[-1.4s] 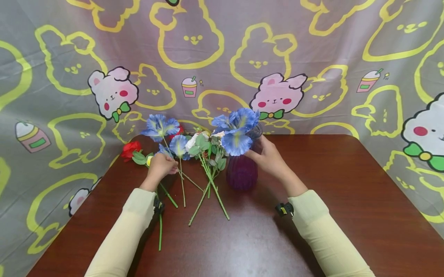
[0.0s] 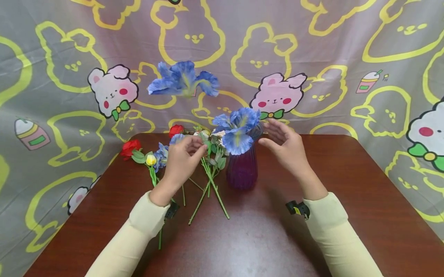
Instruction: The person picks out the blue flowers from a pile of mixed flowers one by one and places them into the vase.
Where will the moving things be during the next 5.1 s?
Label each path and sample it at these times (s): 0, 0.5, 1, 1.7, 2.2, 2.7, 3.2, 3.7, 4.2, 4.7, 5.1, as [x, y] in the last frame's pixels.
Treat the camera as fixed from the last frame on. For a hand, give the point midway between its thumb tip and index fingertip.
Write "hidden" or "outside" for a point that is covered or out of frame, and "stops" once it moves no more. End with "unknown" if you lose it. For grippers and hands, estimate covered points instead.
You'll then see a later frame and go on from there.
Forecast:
blue iris flower: [185, 85] [223, 87] [263, 101] [271, 105] [279, 102] [303, 84] [332, 69] [354, 59] [329, 62] [291, 79] [274, 90]
left hand: [204, 145] [226, 155] [245, 164] [254, 168] [252, 168] [236, 163] [234, 158] [238, 157] stops
right hand: [264, 130] [267, 126] [256, 133] [262, 135] [269, 130] [286, 113] [306, 92] [317, 79] [297, 84] [274, 98] [263, 110]

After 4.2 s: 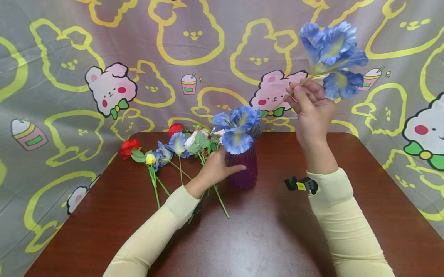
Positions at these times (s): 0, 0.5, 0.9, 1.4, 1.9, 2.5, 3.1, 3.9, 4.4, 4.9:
blue iris flower: [330, 61] [291, 78] [274, 89] [265, 93] [255, 96] [255, 98] [251, 103] stops
right hand: [298, 83] [274, 98] [263, 109] [259, 113] [255, 114] [257, 117] [259, 121] [252, 138] [245, 142] [244, 142]

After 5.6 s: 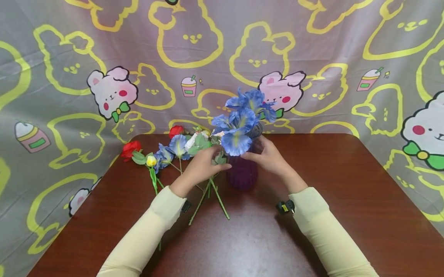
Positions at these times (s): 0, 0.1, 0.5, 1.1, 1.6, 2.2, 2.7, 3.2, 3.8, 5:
blue iris flower: [179, 146] [179, 146] [179, 146] [179, 146] [180, 146] [177, 146] [175, 141] [175, 126] [184, 100] [264, 113]
left hand: [227, 157] [223, 157] [192, 167] [184, 184] [183, 187] [181, 184] [181, 178] [184, 165] [199, 153] [248, 168]
right hand: [243, 144] [243, 144] [243, 144] [243, 144] [243, 144] [243, 145] [243, 144] [243, 144] [259, 139] [250, 141]

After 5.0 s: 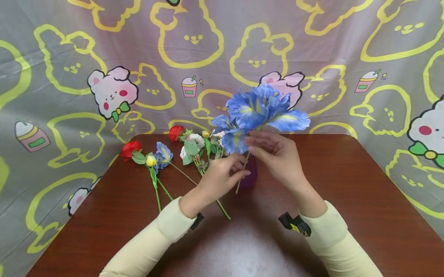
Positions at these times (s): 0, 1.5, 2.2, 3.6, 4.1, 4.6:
blue iris flower: [264, 113] [295, 105] [333, 82] [335, 81] [306, 92] [293, 98]
left hand: [248, 168] [241, 170] [228, 161] [237, 157] stops
right hand: [249, 141] [270, 132] [295, 110] [292, 98] [275, 109] [271, 111]

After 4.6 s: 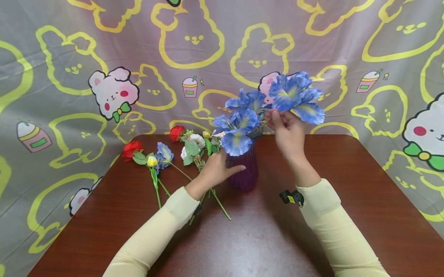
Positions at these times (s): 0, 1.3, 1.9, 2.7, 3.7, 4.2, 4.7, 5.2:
blue iris flower: [294, 99] [275, 106] [273, 110] [269, 117] stops
left hand: [238, 160] [238, 155] [237, 156] [238, 157] [238, 155] [238, 157] [222, 150] [194, 164]
right hand: [271, 112] [259, 122] [262, 122] [260, 133] [246, 145] stops

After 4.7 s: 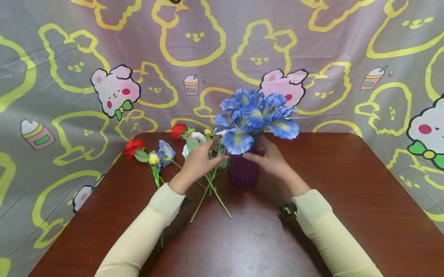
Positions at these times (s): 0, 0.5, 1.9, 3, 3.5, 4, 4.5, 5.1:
blue iris flower: [165, 153] [165, 153] [167, 152] [172, 128] [177, 114] [184, 105] [200, 106] [240, 124]
left hand: [223, 148] [195, 162] [186, 176] [186, 166] [193, 152] [200, 146] [215, 149] [240, 163]
right hand: [247, 143] [247, 143] [247, 144] [246, 145] [245, 145] [249, 146] [254, 149] [252, 145]

